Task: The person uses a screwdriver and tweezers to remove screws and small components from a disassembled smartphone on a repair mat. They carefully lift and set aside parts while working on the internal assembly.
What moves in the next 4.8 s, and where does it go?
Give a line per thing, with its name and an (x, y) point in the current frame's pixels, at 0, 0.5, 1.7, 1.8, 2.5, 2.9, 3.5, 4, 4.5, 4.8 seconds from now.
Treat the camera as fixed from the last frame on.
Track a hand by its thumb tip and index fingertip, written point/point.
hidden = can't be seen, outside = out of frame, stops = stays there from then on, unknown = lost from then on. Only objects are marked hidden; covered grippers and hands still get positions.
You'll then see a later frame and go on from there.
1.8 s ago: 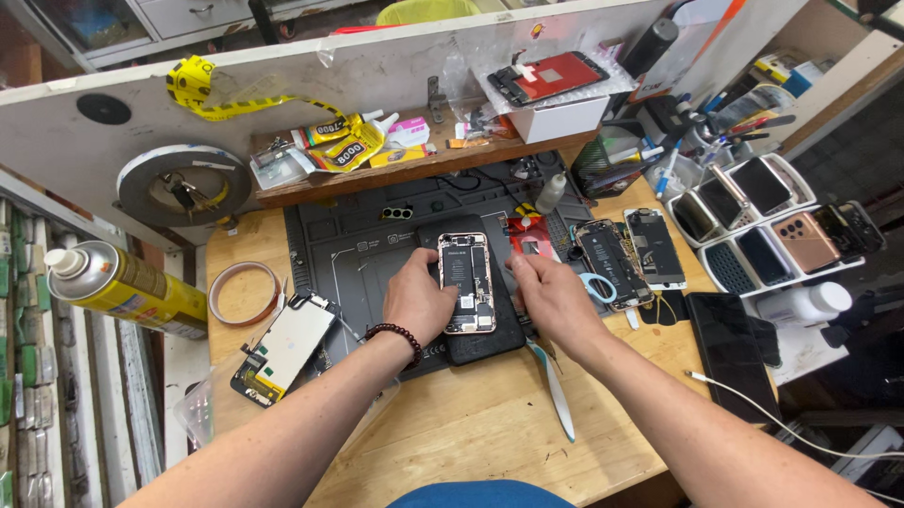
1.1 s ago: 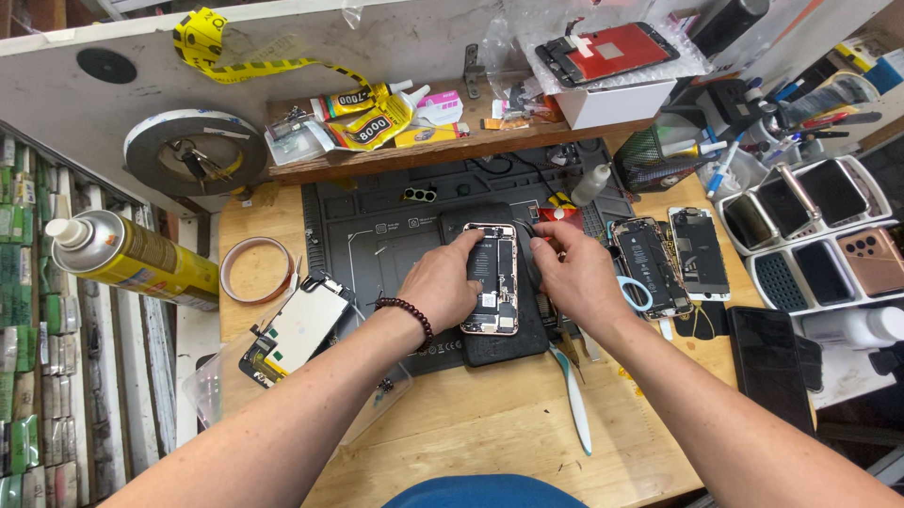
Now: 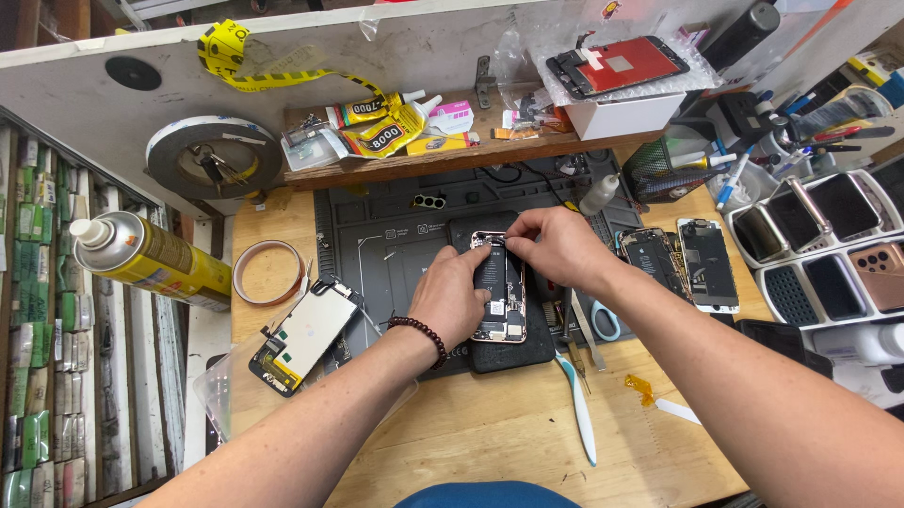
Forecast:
thin metal tweezers: (506, 236) (505, 234) (535, 244) (535, 244) (539, 244) (531, 253) stops
left hand: (487, 299)/(486, 249) (486, 300)/(486, 249) (486, 301)/(505, 236) (486, 301)/(505, 235) (486, 301)/(504, 239) (486, 300)/(506, 237) (486, 298)/(491, 219) stops
right hand: (510, 244)/(511, 241) (507, 238)/(507, 244) (526, 251)/(531, 243) (527, 252)/(532, 244) (538, 255)/(542, 235) (529, 257)/(532, 247) (524, 267)/(529, 251) stops

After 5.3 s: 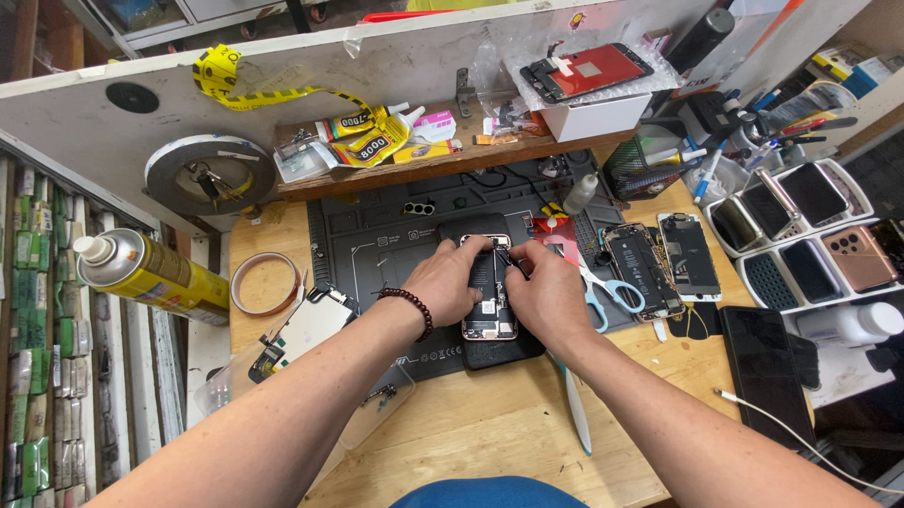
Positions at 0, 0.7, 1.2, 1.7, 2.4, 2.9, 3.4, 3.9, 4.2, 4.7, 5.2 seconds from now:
thin metal tweezers: (511, 260) (508, 254) (511, 231) (505, 229) (507, 227) (503, 217) (516, 220) (527, 226) (529, 225) (550, 264) (538, 310)
left hand: (477, 300)/(490, 244) (475, 302)/(476, 222) (480, 300)/(452, 222) (481, 303)/(453, 223) (482, 299)/(465, 250) (483, 300)/(464, 246) (484, 299)/(468, 245) (488, 301)/(471, 248) (489, 302)/(472, 248) (484, 298)/(467, 247) (480, 297)/(464, 244)
right hand: (509, 269)/(515, 256) (512, 263)/(509, 250) (514, 245)/(513, 228) (509, 241)/(502, 229) (505, 238)/(503, 229) (514, 222)/(512, 212) (513, 239)/(515, 237) (512, 243)/(515, 242) (516, 244)/(518, 244) (545, 274)/(542, 273) (526, 317)/(523, 313)

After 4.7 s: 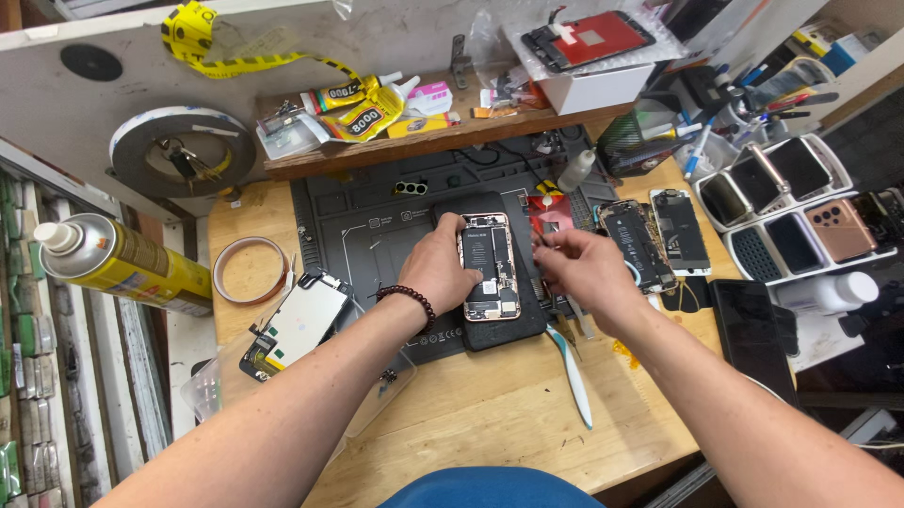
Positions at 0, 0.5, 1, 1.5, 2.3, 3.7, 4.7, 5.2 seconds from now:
thin metal tweezers: (544, 243) (533, 289) (526, 283) (524, 284) (527, 286) (526, 288) (523, 270) (522, 271)
left hand: (479, 279)/(460, 227) (474, 277)/(456, 224) (475, 277)/(457, 224) (475, 278)/(457, 223) (476, 275)/(457, 222) (493, 262)/(455, 221) stops
right hand: (539, 253)/(536, 252) (522, 296)/(518, 293) (520, 289)/(522, 287) (521, 291)/(522, 297) (522, 284)/(524, 293) (517, 295)/(521, 284) (512, 272)/(507, 273) (510, 273)/(507, 274)

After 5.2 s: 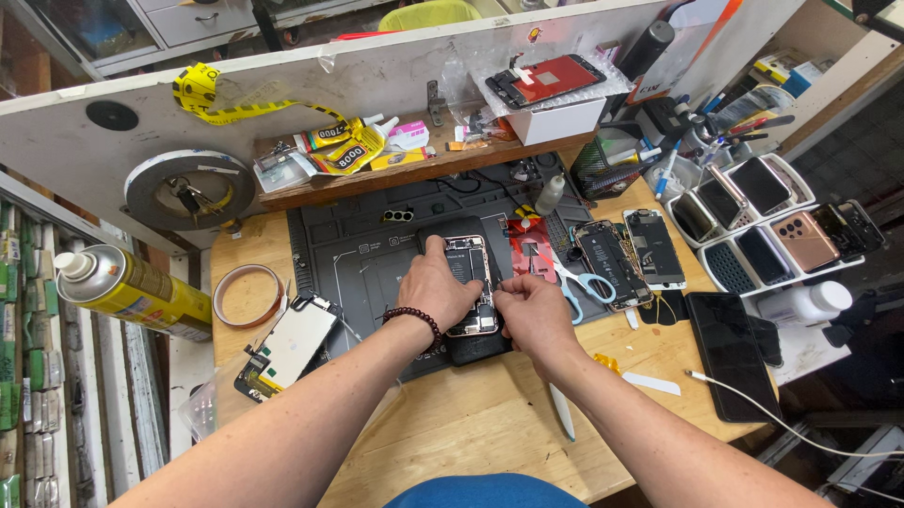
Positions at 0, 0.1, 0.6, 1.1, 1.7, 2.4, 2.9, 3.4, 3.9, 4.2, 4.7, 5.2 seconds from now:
right hand: (495, 294)/(494, 295) (495, 294)/(495, 296) (498, 296)/(497, 296) (495, 295)/(495, 296) (497, 295)/(494, 296) (497, 297)/(494, 298) (496, 293)/(498, 293) (493, 292)/(493, 297) (508, 313)/(512, 306) (509, 312)/(513, 303) (511, 312)/(510, 304) (502, 314)/(507, 303)

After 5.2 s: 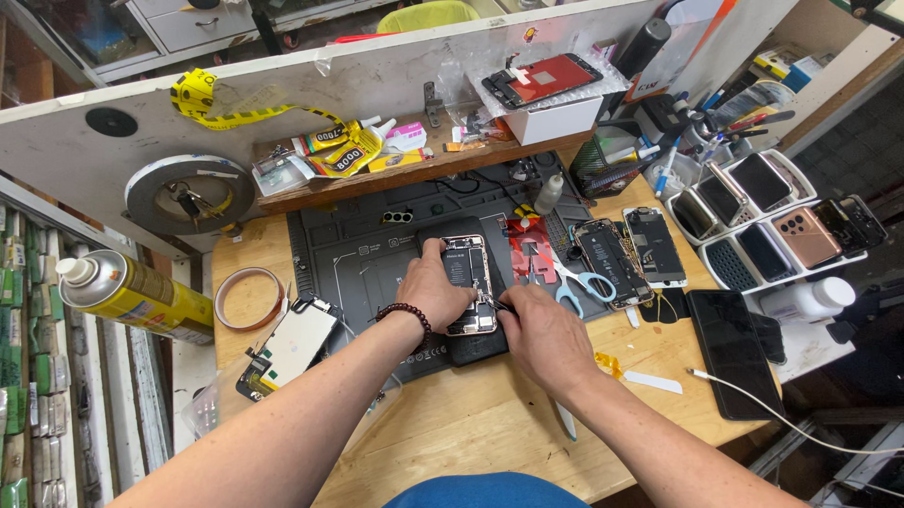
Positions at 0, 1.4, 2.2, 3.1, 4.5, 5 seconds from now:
thin metal tweezers: (504, 306) (508, 307) (512, 291) (499, 288) (502, 228) (503, 224)
left hand: (475, 298)/(441, 246) (469, 299)/(420, 235) (469, 300)/(421, 239) (471, 299)/(422, 237) (485, 305)/(432, 233) (482, 308)/(432, 235)
right hand: (502, 314)/(507, 303) (503, 313)/(507, 303) (485, 302)/(510, 278) (483, 299)/(496, 292) (482, 242)/(489, 236) (487, 240)/(491, 238)

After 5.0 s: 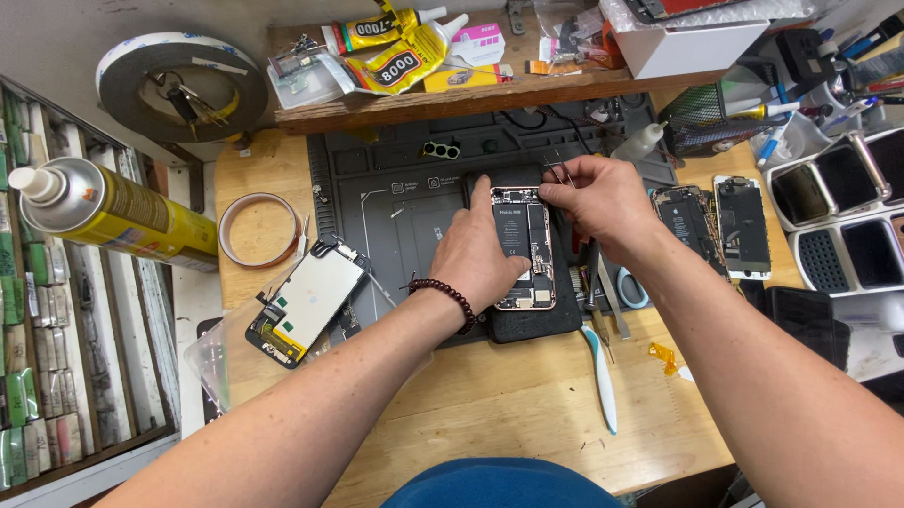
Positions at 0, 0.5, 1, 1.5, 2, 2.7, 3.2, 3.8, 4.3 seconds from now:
left hand: (525, 271)/(476, 176) (522, 272)/(474, 177) (520, 271)/(471, 178) (515, 266)/(467, 175) (515, 267)/(464, 175) (516, 267)/(465, 177) (515, 266)/(466, 178) (519, 267)/(466, 177) (518, 265)/(492, 214)

